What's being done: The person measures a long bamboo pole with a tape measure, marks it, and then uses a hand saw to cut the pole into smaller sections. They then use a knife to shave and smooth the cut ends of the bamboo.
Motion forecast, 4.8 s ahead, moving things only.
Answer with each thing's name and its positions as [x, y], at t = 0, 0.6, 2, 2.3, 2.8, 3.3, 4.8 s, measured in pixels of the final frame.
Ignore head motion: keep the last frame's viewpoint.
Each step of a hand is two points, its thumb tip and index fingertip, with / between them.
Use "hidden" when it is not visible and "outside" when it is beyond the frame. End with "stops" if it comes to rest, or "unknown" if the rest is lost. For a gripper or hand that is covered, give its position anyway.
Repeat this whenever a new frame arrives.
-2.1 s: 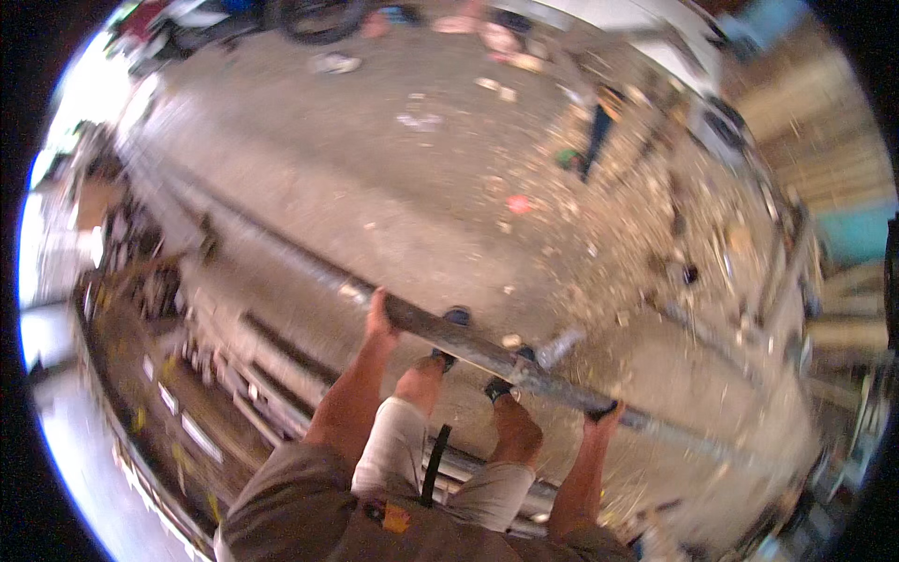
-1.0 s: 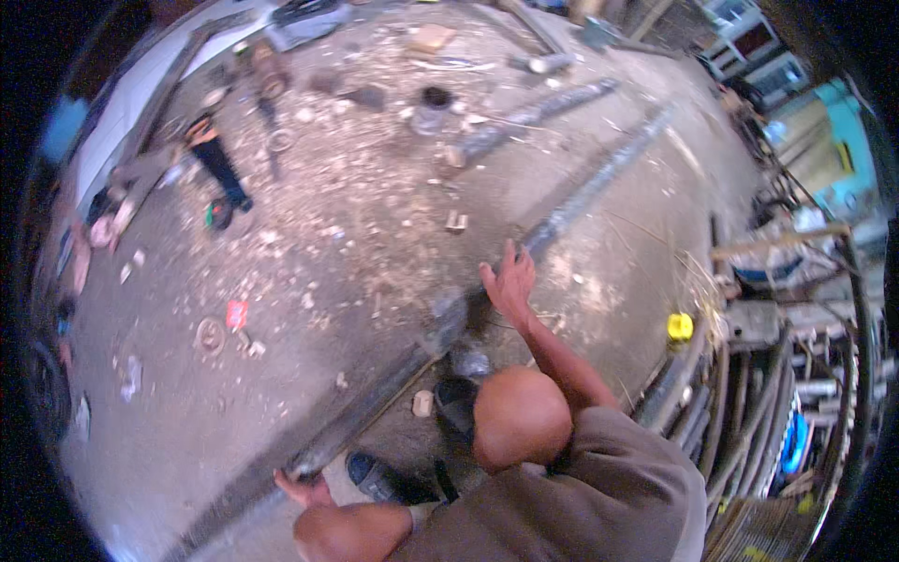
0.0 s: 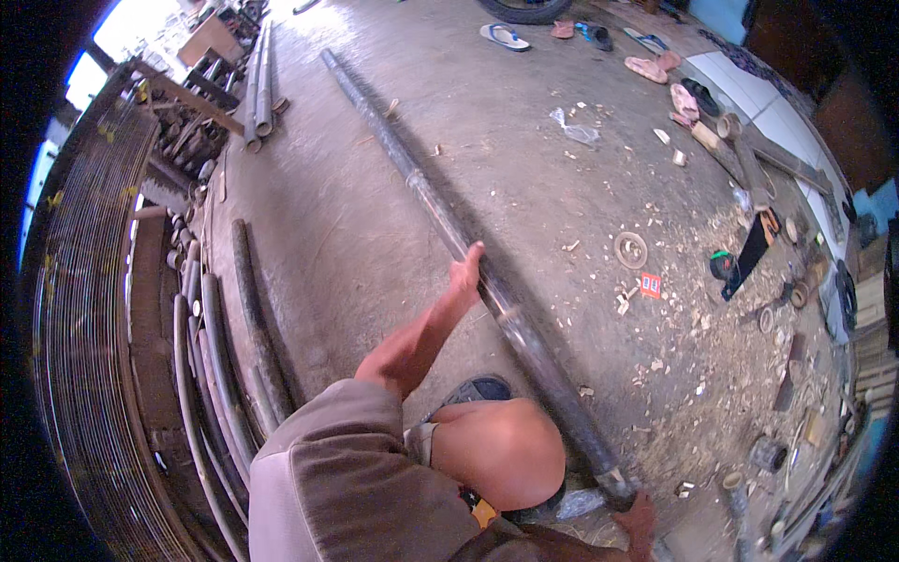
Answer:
long dark bamboo pole: [548, 379] [569, 386] [643, 447] stops
short notched bamboo block: [789, 368] [789, 368] [789, 368] [789, 368] [783, 366] [772, 367] [569, 480]
left hand: [481, 245]/[484, 254] [533, 334]/[530, 345] [600, 353]/[621, 325] [651, 355]/[678, 318] unknown
right hand: [607, 508]/[637, 487] [573, 427]/[600, 400] [646, 426]/[664, 419] [734, 403]/[741, 410] [756, 396]/[776, 402] [752, 373]/[759, 370] [523, 511]/[545, 520]

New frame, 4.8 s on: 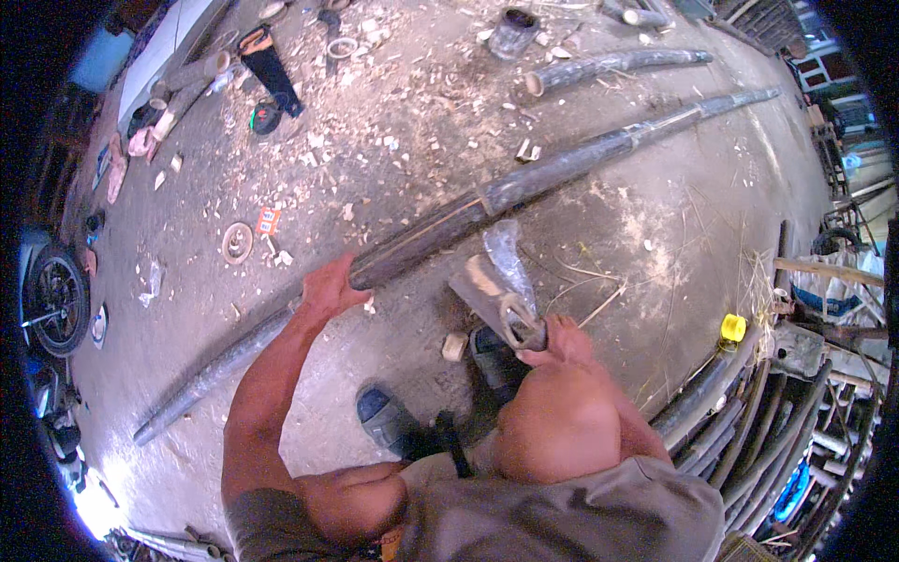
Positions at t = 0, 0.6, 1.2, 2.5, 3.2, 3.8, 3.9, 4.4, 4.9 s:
long dark bamboo pole: [464, 214] [454, 210] [365, 255] stops
short notched bamboo block: [496, 301] [439, 215] [440, 226] [445, 212] stops
green and black tape measure: hidden hidden hidden [393, 277] [413, 340] [474, 272] [436, 285] [462, 238] [415, 262]
left hand: [368, 296]/[353, 260] [357, 286]/[341, 255] [303, 216]/[276, 204] [353, 259]/[346, 243] [403, 343]/[403, 338] [237, 360]/[228, 358] [274, 345]/[274, 339] [195, 371]/[204, 364] [214, 352]/[222, 348]
right hand: [525, 357]/[549, 324] [466, 266]/[487, 235] [392, 189]/[393, 159] [404, 269]/[391, 245] [426, 354]/[399, 325] [507, 256]/[490, 235] [470, 271]/[451, 251] [502, 209]/[483, 190] [436, 254]/[416, 228]

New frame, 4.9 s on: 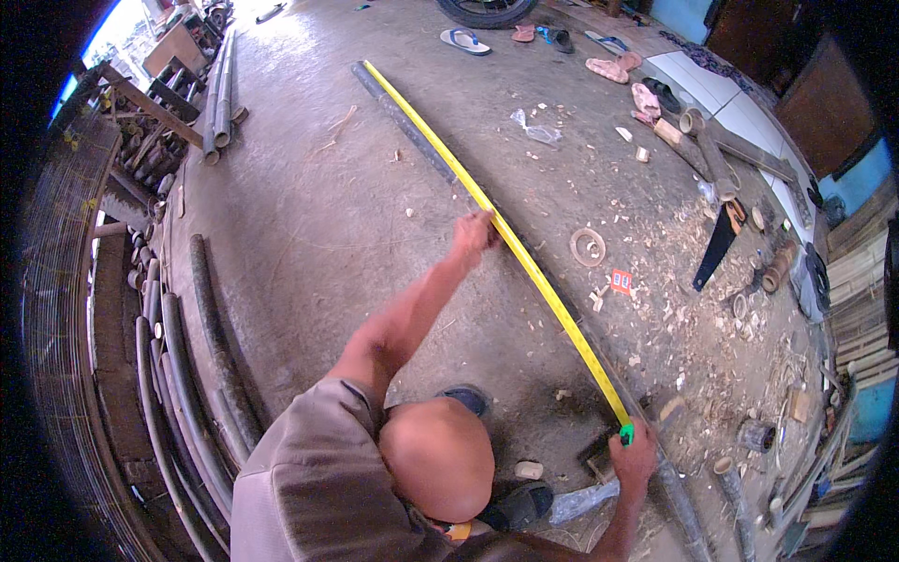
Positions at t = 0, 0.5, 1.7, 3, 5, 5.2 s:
long dark bamboo pole: [618, 386] [618, 386] [618, 386] [598, 391] [597, 414] [598, 412]
green and black tape measure: [627, 434] [623, 415] [636, 424] [615, 412] [631, 438] [632, 436]
left hand: [490, 210]/[494, 220] [471, 189]/[475, 195] [566, 349]/[589, 310] [494, 292]/[530, 273] [597, 400]/[601, 377] [596, 396]/[605, 375]
right hand: [616, 438]/[633, 417] [612, 422]/[628, 402] [618, 429]/[634, 407] [598, 421]/[616, 393] [611, 443]/[628, 424] [614, 441]/[630, 420]

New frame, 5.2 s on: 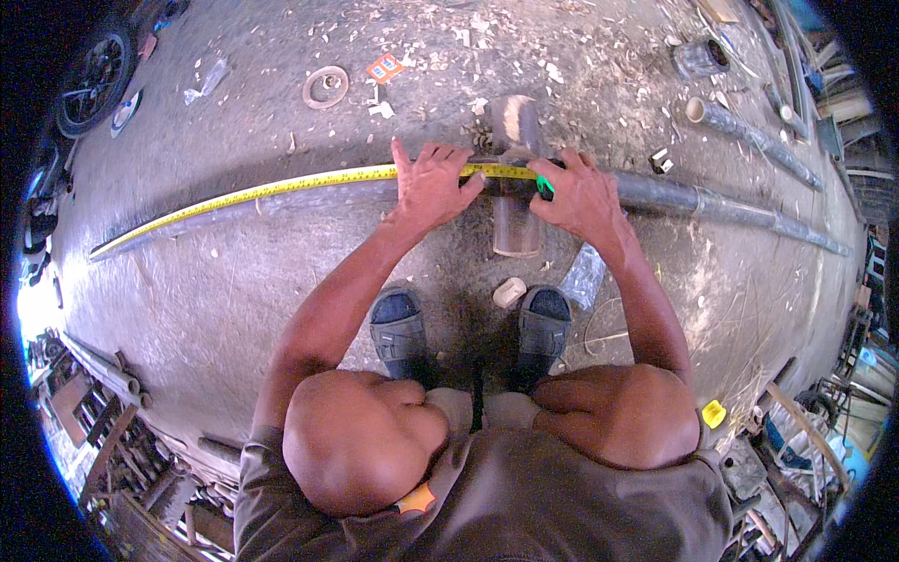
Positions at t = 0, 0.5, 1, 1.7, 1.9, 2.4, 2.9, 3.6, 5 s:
long dark bamboo pole: [513, 180] [513, 180] [512, 180] [506, 180] [506, 180] [506, 180] [506, 183] [521, 204] [533, 203]
green and black tape measure: [545, 185] [544, 186] [545, 186] [507, 140] [508, 124] [553, 126] [600, 139] [612, 142] [612, 142]
hand saw with orange and black handle: outside outside outside outside outside outside outside outside [426, 29]
left hand: [479, 180]/[467, 154] [478, 180]/[470, 151] [479, 178]/[470, 155] [473, 183]/[460, 117] [476, 179]/[463, 114] [464, 181]/[449, 133] [475, 187]/[444, 175] [489, 200]/[456, 187] [497, 198]/[468, 187]
right hand: [542, 200]/[536, 166] [543, 200]/[537, 165] [543, 200]/[537, 166] [502, 160]/[495, 132] [498, 143]/[493, 117] [533, 140]/[529, 118] [587, 151]/[601, 118] [554, 68]/[572, 61] outside

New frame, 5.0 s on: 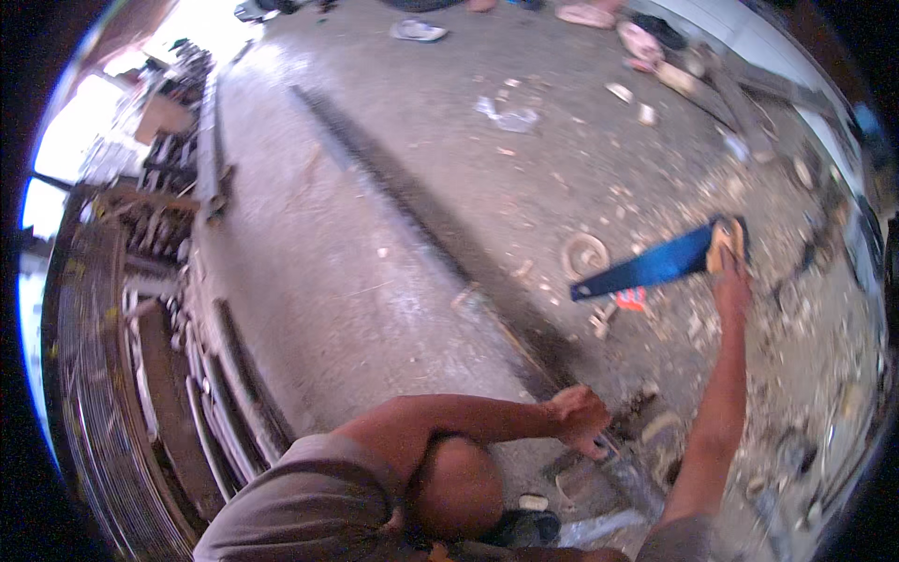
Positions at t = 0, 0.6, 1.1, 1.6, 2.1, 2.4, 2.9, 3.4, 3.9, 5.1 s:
long dark bamboo pole: [607, 452] [607, 452] [603, 444] [618, 438] [623, 406] [617, 402] [615, 405] stops
hand saw with orange and black handle: [667, 260] [647, 284] [673, 338] [666, 503] [580, 526] [547, 533] [568, 517] [534, 541] [523, 546] [546, 527]
left hand: [594, 455]/[585, 426] [594, 456]/[582, 430] [595, 451]/[580, 419] [599, 442]/[587, 408] [606, 427]/[599, 394] [601, 423]/[596, 394] [599, 425]/[594, 398] [576, 422]/[594, 390] [574, 423]/[588, 395] [580, 416]/[586, 399]
right hand: [720, 273]/[724, 244] [708, 298]/[719, 270] [699, 389]/[719, 377] [610, 512]/[608, 517] [521, 536]/[556, 538] [493, 537]/[527, 536] [511, 522]/[547, 521] [490, 539]/[524, 538] [481, 543]/[516, 541] [503, 527]/[536, 527]

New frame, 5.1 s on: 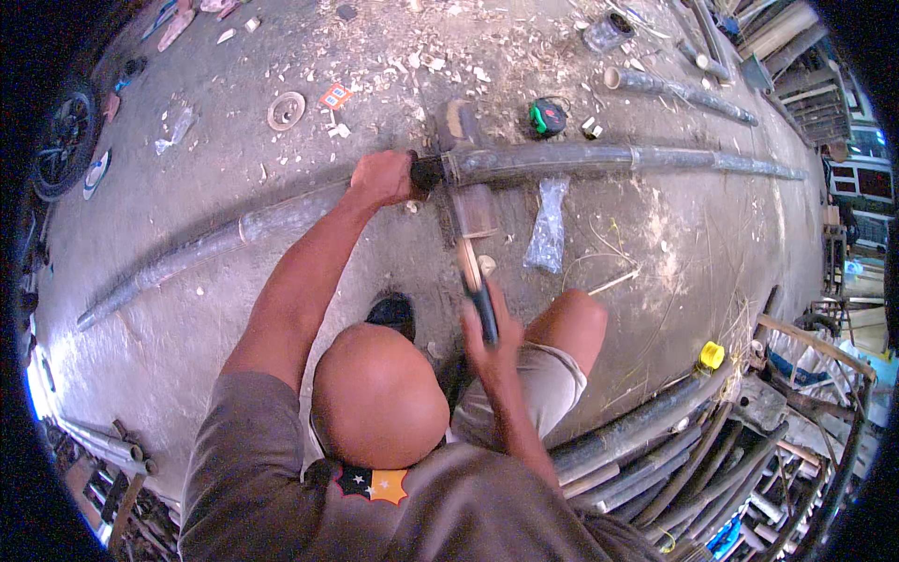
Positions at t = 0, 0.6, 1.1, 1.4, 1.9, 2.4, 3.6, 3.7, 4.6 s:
hand saw with orange and black handle: [461, 232] [465, 253] [466, 216] [479, 294] [476, 294] [460, 260] [463, 211] [455, 178] [458, 170]
right hand: [469, 300]/[490, 268] [469, 337]/[492, 300] [468, 291]/[484, 261] [484, 360]/[501, 325] [479, 354]/[498, 319] [465, 330]/[485, 295] [461, 295]/[477, 264] [457, 255]/[471, 228] [457, 254]/[473, 228]

